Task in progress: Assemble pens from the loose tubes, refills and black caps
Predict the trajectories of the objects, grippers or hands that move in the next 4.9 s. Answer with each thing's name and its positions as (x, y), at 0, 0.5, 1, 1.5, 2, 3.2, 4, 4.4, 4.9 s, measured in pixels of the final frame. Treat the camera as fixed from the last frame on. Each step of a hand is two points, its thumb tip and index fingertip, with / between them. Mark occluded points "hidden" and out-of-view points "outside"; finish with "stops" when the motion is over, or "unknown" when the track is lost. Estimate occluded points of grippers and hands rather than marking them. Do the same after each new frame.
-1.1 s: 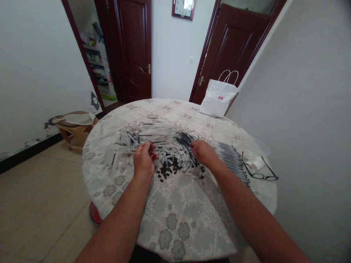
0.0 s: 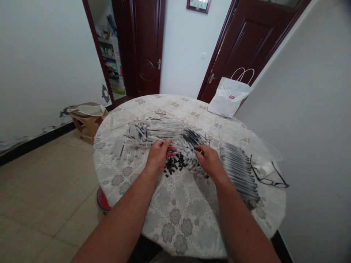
black ink refill: hidden (197, 148) (195, 146) (190, 145) (185, 149) hidden hidden hidden hidden
left hand: (172, 139)/(170, 142) (173, 142)/(171, 143) (176, 144)/(174, 144) (173, 142)/(171, 143) (176, 143)/(175, 143) (175, 144)/(173, 143) (181, 148)/(179, 146) stops
right hand: (195, 152)/(193, 149) (202, 154)/(203, 153) (200, 151)/(199, 151) (204, 145)/(204, 146) (192, 150)/(188, 148) (186, 157)/(185, 156) (187, 151)/(186, 149) (187, 152)/(186, 150) (190, 151)/(188, 152)

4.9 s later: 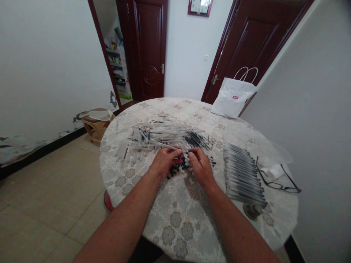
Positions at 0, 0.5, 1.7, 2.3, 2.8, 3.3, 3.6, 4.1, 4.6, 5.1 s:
translucent pen tube: (169, 147) (172, 149) (174, 149) (176, 149) (193, 143) (184, 145) (174, 150) (174, 150) (174, 150) (185, 154)
left hand: (182, 151)/(181, 150) (184, 152)/(182, 151) (182, 150)/(183, 151) (181, 151)/(182, 151) (178, 161)/(180, 161) (170, 143)/(170, 139) (162, 141)/(161, 140) (165, 141)/(164, 138) (167, 141)/(166, 140) (181, 148)/(181, 145)
right hand: (190, 154)/(189, 154) (189, 155)/(188, 156) (190, 154)/(189, 163) (189, 156)/(187, 153) (199, 151)/(197, 148) (195, 154)/(192, 152) (186, 161)/(183, 158) (186, 160)/(183, 157) (185, 158)/(183, 157) (187, 158)/(186, 158)

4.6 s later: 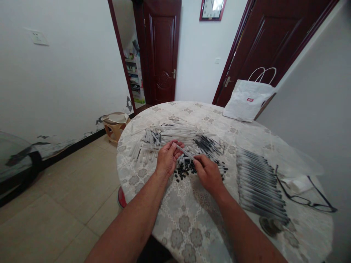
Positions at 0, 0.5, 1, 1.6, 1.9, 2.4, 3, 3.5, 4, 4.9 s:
translucent pen tube: (185, 153) (196, 157) (260, 167) hidden hidden hidden hidden hidden hidden hidden
translucent pen tube: hidden hidden hidden hidden hidden hidden (192, 151) (180, 147) (178, 146) (174, 144)
black ink refill: hidden hidden hidden hidden hidden hidden hidden hidden (208, 157) (198, 160)
left hand: (178, 143)/(177, 142) (191, 151)/(192, 148) (181, 145)/(179, 143) (173, 143)/(172, 142) (172, 143)/(171, 142) (171, 144)/(169, 143) (195, 155)/(195, 154) (188, 149)/(187, 152) (188, 148)/(187, 152) (183, 145)/(183, 148)
right hand: (196, 161)/(193, 160) (197, 161)/(197, 161) (257, 170)/(251, 167) (243, 166)/(239, 165) (205, 156)/(203, 153) (194, 147)/(194, 147) (202, 159)/(200, 158) (213, 164)/(215, 165) (213, 166)/(211, 167) (210, 169)/(208, 171)

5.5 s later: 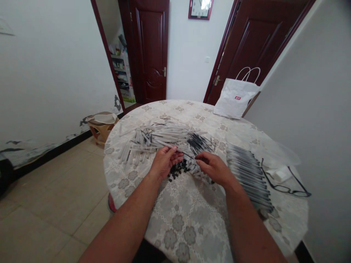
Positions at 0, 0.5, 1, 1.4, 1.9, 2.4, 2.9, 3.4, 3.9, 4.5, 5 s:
translucent pen tube: (165, 145) (173, 151) (165, 147) (166, 146) (165, 146) (165, 147) (169, 148) stops
small black cap: hidden hidden hidden hidden (181, 166) (183, 158) (188, 152) (193, 151) (191, 151) (187, 154) (188, 153)
left hand: (178, 148)/(177, 149) (183, 152)/(183, 152) (172, 144)/(172, 147) (172, 145)/(172, 146) (171, 145)/(171, 146) (174, 146)/(173, 146) (179, 149)/(178, 148) (180, 150)/(179, 148) (180, 150)/(179, 148) (182, 151)/(181, 149) (183, 152)/(182, 150)
right hand: (198, 161)/(195, 160) (191, 157)/(191, 156) (185, 168)/(184, 168) (182, 172)/(181, 171) (182, 170)/(182, 170) (184, 163)/(181, 160) (191, 153)/(191, 152) (195, 152)/(194, 149) (191, 153)/(192, 152) (189, 155)/(189, 153) (190, 154)/(189, 153)

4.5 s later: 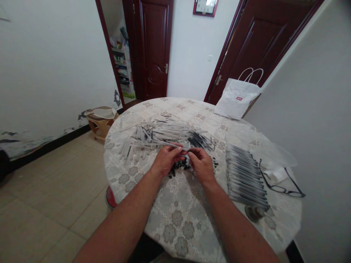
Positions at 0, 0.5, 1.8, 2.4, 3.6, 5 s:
translucent pen tube: (172, 146) (172, 146) (175, 147) (179, 146) (202, 147) (188, 154)
left hand: (183, 149)/(182, 147) (184, 149)/(183, 147) (185, 150)/(184, 149) (186, 150)/(184, 149) (187, 158)/(188, 157) (179, 145)/(176, 145)

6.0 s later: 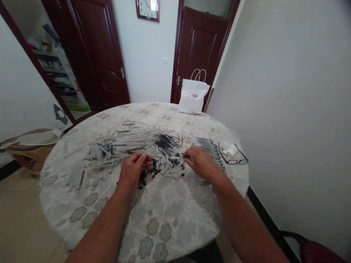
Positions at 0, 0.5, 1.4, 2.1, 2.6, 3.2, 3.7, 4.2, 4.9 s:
translucent pen tube: (185, 156) (207, 149) hidden hidden hidden hidden hidden hidden hidden
translucent pen tube: hidden hidden hidden hidden hidden hidden hidden (139, 158) (124, 156)
left hand: (148, 154)/(148, 157) (142, 153)/(143, 156) (131, 155)/(131, 154) (110, 178)/(110, 172) (120, 165)/(118, 162) (126, 161)/(128, 162) (137, 168)/(140, 168) (142, 166)/(144, 162) (123, 159)/(123, 154)
right hand: (186, 159)/(185, 159) (209, 152)/(206, 152) (180, 167)/(182, 167) (171, 166)/(172, 165) (169, 170)/(170, 168) (168, 171)/(169, 170) (170, 171)/(170, 170) (170, 172)/(169, 170) (170, 170)/(169, 167)

